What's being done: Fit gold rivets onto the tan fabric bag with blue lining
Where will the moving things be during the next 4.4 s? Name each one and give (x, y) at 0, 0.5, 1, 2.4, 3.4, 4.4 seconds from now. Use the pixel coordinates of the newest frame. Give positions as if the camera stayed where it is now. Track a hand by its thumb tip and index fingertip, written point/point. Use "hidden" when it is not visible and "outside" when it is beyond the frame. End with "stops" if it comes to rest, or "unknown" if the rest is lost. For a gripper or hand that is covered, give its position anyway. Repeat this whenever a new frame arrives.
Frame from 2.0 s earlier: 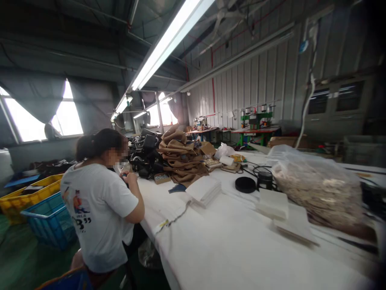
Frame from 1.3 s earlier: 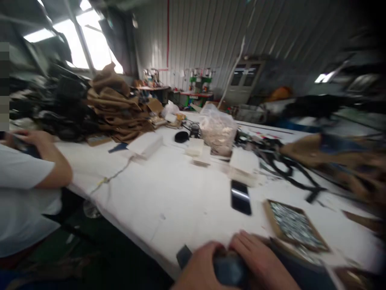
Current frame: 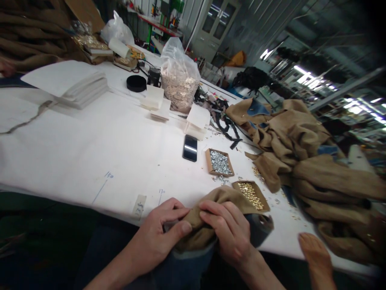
tan fabric bag with blue lining: (199, 234) (203, 240) (208, 245) (224, 250) (184, 222) (189, 242)
left hand: (195, 229)/(201, 224) (183, 228)/(195, 229) (186, 235)/(199, 228) (203, 244)/(219, 238) (169, 198)/(171, 195) unknown
right hand: (212, 218)/(203, 216) (214, 222)/(199, 212) (223, 235)/(206, 225) (245, 248)/(223, 234) (183, 188)/(178, 182) (198, 200)/(192, 200)

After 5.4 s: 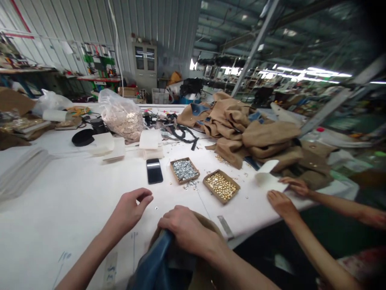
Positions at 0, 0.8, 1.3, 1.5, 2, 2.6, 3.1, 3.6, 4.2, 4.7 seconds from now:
tan fabric bag with blue lining: (166, 262) (195, 250) (207, 245) (209, 243) (196, 278) outside outside outside outside outside
small gold rivet: hidden hidden hidden hidden (204, 180) (202, 255) (199, 264) (195, 280) (182, 279) (180, 271)
left hand: (152, 197)/(152, 199) (224, 195)/(220, 189) (224, 186)/(222, 186) (226, 182)/(222, 184) (206, 185)/(204, 191) (202, 255)/(204, 265) (198, 263)/(201, 269) (192, 276)/outside (185, 277)/(184, 282) (179, 266)/(181, 276)

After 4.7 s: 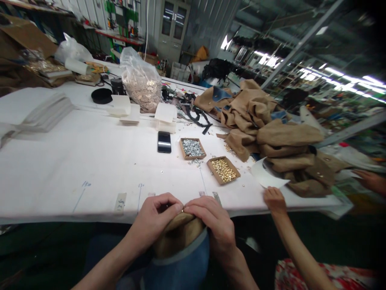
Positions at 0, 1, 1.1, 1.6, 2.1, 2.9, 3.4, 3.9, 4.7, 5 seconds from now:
tan fabric bag with blue lining: (181, 248) (177, 228) (181, 224) (185, 223) (183, 217) (175, 214) (174, 213) (182, 227) (166, 218) (163, 216)
small silver washer: (162, 171) (162, 171) (162, 171) (162, 171) (162, 172) (164, 158) hidden hidden hidden hidden
left hand: (183, 206)/(182, 214) (144, 193)/(146, 205) (139, 193)/(144, 203) (158, 193)/(155, 192) (154, 194)/(150, 206) (141, 186)/(140, 201) (135, 178)/(132, 190) (156, 184)/(160, 177) (142, 226)/(144, 214) (138, 220)/(140, 213)
right hand: (194, 214)/(186, 214) (173, 190)/(165, 190) (173, 186)/(167, 187) (171, 187)/(167, 188) (164, 172)/(163, 170) (166, 158)/(166, 160) (194, 199)/(186, 203) (176, 197)/(170, 197) (163, 200)/(161, 202) (156, 199)/(154, 201)

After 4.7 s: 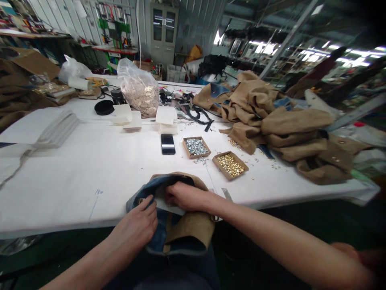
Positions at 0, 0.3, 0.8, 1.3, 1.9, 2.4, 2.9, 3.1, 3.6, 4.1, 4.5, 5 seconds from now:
tan fabric bag with blue lining: (178, 219) (174, 218) (172, 218) (167, 217) (166, 216) (165, 214) (166, 209) (167, 208) (170, 201) (170, 194) (167, 193) (165, 192)
left hand: (155, 229)/(156, 217) (151, 223)/(152, 216) (150, 218)/(148, 218) (141, 215)/(149, 208) (135, 214)/(147, 202) (142, 223)/(152, 204) (140, 199)/(130, 184) (143, 184)/(140, 177) (143, 172)/(149, 174) (139, 179)/(144, 177) (144, 177)/(148, 176) (140, 179)/(142, 176)
right hand: (173, 201)/(171, 204) (166, 201)/(164, 203) (167, 198)/(160, 202) unknown

